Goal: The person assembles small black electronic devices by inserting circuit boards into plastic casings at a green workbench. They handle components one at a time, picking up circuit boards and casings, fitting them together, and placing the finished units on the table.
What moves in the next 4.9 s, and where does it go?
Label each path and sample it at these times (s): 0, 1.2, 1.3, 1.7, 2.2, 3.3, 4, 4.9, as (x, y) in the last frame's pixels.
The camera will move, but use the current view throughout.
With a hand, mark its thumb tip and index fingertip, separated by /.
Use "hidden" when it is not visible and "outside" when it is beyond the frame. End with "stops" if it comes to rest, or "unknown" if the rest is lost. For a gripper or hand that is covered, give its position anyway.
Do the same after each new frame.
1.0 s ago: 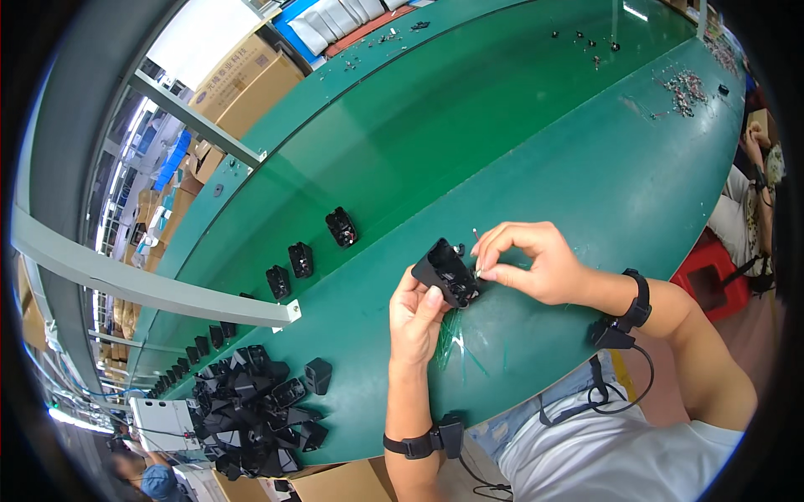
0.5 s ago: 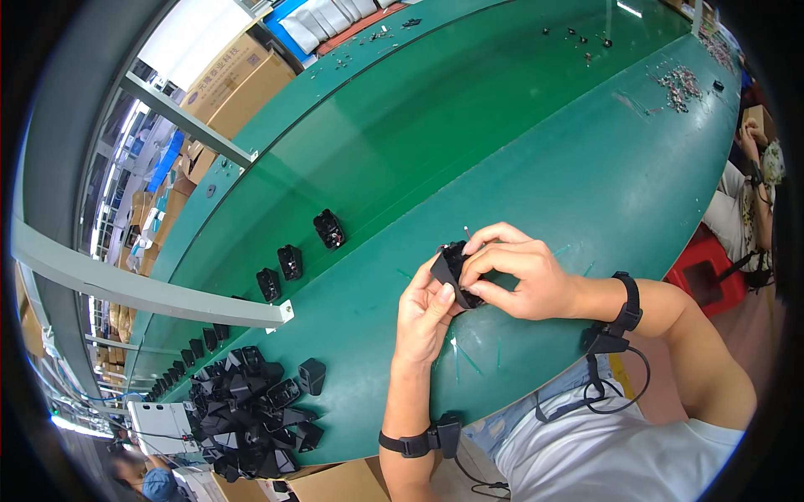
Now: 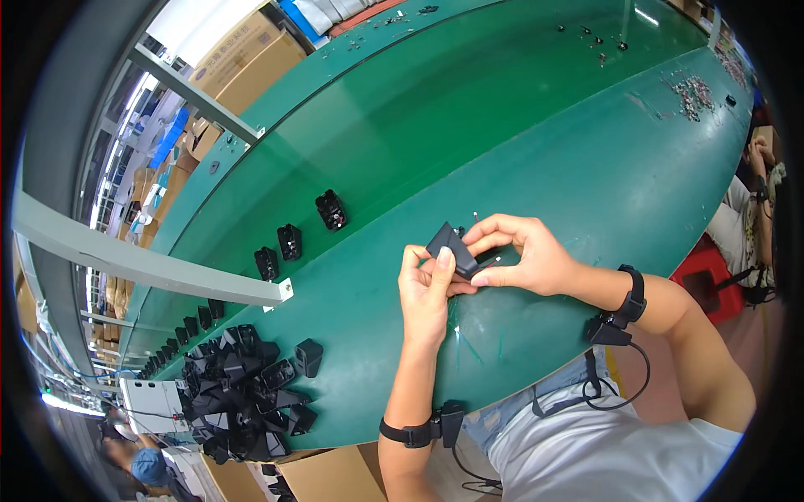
black plastic casing: (452, 251) (359, 352) (340, 360) (338, 212) (330, 205) stops
black plastic casing: (308, 358) (308, 358) (308, 358) (308, 358) (321, 339) (449, 250) (460, 249) (463, 249)
small circuit board with wires: hidden hidden hidden (452, 225) (455, 224) (471, 270) stops
left hand: (437, 248)/(440, 253) (438, 238)/(444, 257) (414, 233)/(429, 246) (326, 355)/(290, 340) (332, 335)/(301, 321) (429, 250)/(440, 227) (448, 254)/(449, 228) (443, 253)/(449, 227)
right hand: (476, 282)/(467, 244) (476, 280)/(461, 265) (452, 273)/(440, 259) (380, 208)/(374, 187) (461, 239)/(447, 220) (481, 269)/(474, 260) (483, 260)/(478, 260) (477, 263)/(480, 256)

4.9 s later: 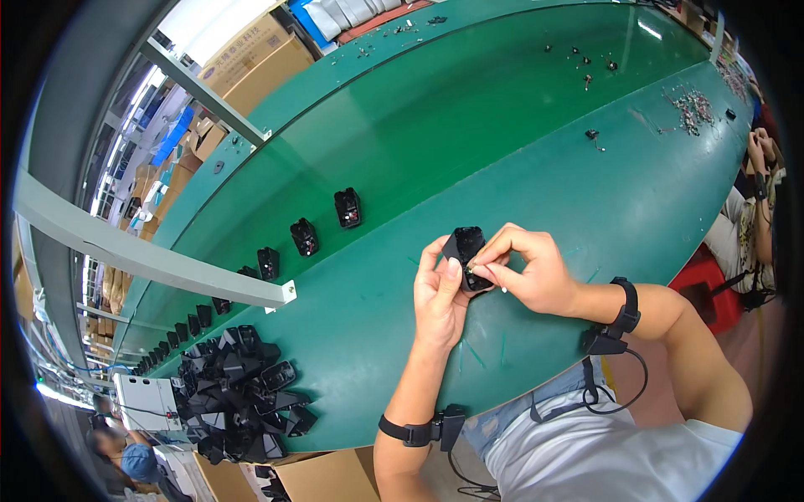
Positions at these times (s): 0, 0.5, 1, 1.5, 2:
black plastic casing: (467, 256) (450, 248) (457, 255) (462, 259) (466, 263)
small circuit board with wires: (475, 276) (462, 264) (467, 274) hidden hidden
left hand: (448, 260)/(453, 235) (438, 252)/(436, 233) (449, 257)/(445, 240) (432, 250)/(439, 274) (436, 247)/(439, 275)

